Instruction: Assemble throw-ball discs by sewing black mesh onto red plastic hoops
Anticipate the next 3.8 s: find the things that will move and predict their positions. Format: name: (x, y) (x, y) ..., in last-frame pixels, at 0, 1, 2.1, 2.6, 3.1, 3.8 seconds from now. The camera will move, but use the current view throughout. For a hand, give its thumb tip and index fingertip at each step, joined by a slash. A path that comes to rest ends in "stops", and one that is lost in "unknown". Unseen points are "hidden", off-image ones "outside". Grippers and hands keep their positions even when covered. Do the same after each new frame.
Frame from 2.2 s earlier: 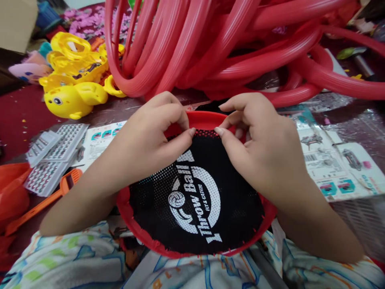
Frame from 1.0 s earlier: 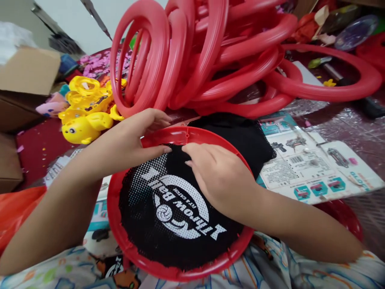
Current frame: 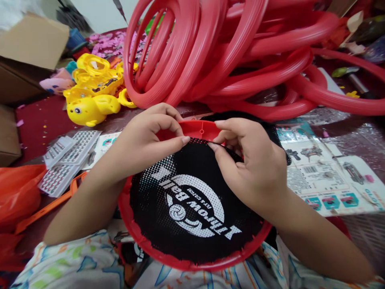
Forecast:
red hoop with black Throw Ball mesh: (196, 197) (192, 195) (188, 192) (181, 192) (185, 198) (185, 197)
left hand: (187, 136)/(181, 141) (184, 135)/(180, 144) (174, 146)/(186, 117) (170, 149)/(175, 121) (188, 145)/(190, 143) (187, 143)/(187, 146)
right hand: (219, 141)/(213, 120) (222, 138)/(212, 114) (233, 144)/(236, 153) (215, 150)/(217, 155) (211, 149)/(212, 154) (201, 153)/(200, 150)

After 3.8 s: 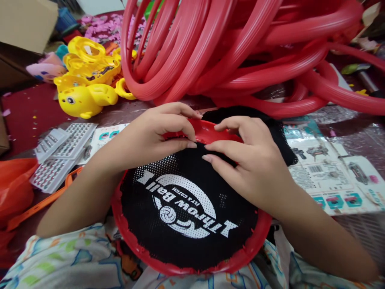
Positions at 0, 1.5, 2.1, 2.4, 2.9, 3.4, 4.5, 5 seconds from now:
left hand: (194, 141)/(194, 143) (195, 137)/(192, 140) (196, 135)/(190, 140) (196, 136)/(190, 140) (190, 131)/(186, 136) (191, 132)/(184, 139) (191, 134)/(190, 126) (189, 130)/(190, 126)
right hand: (209, 151)/(207, 148) (218, 138)/(218, 149) (228, 138)/(227, 149) (228, 138)/(226, 147) (230, 151)/(230, 158) (241, 147)/(240, 158) (229, 158)/(232, 156) (230, 153)/(233, 158)

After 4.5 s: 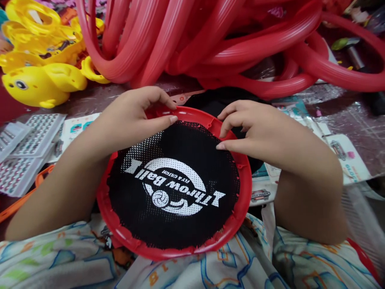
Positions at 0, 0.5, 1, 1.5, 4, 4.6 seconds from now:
red hoop with black Throw Ball mesh: (174, 182) (179, 183) (183, 188) (197, 152) hidden hidden
red plastic cover ring: (123, 20) (123, 20) outside outside hidden hidden
left hand: (176, 117)/(175, 109) (173, 112)/(175, 108) (149, 81)/(137, 57) (103, 60)/(92, 35) unknown
right hand: (219, 141)/(221, 140) (219, 136)/(222, 142) (226, 119)/(224, 129) (236, 88)/(243, 93) unknown

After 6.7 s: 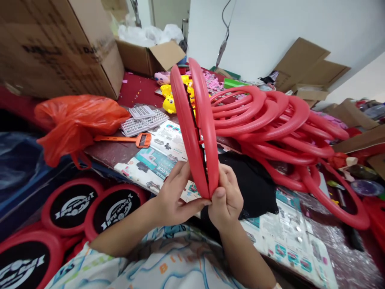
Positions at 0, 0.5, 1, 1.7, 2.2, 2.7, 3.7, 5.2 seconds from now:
red hoop with black Throw Ball mesh: (189, 131) (193, 133) (196, 133) (203, 136) (210, 137) (200, 131) (196, 108) (199, 107)
red plastic cover ring: (205, 127) (209, 134) (223, 134) (215, 136) (220, 138) (209, 132) (207, 104) (212, 104)
left hand: (207, 197)/(207, 170) (212, 200)/(215, 174) (215, 199)/(217, 178) (216, 198)/(219, 179) (217, 200)/(222, 183) (195, 197)/(200, 164) (205, 157)/(199, 137) (217, 161)/(204, 140)
right hand: (215, 187)/(217, 162) (218, 186)/(220, 161) (223, 188)/(234, 166) (225, 188)/(231, 165) (229, 191)/(238, 171) (194, 192)/(197, 166) (199, 175)/(197, 156) (207, 176)/(202, 155)

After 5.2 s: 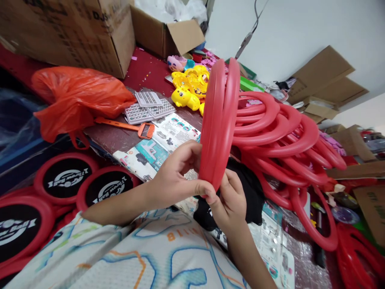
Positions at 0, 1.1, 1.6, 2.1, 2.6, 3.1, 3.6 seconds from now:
red hoop with black Throw Ball mesh: (212, 124) (203, 139) (211, 173) (211, 169) (201, 168) (201, 167) (197, 163)
red plastic cover ring: (227, 124) (207, 146) (209, 182) (209, 178) (200, 178) (200, 175) (196, 171)
left hand: (221, 193)/(211, 161) (173, 172)/(184, 151) (168, 171)/(199, 161) (204, 181)/(203, 168) (183, 179)/(178, 168) unknown
right hand: (207, 195)/(205, 169) (227, 171)/(265, 149) (239, 184)/(243, 179) (225, 186)/(229, 164) (215, 195)/(221, 166) (217, 192)/(217, 169) (217, 187)/(217, 168)

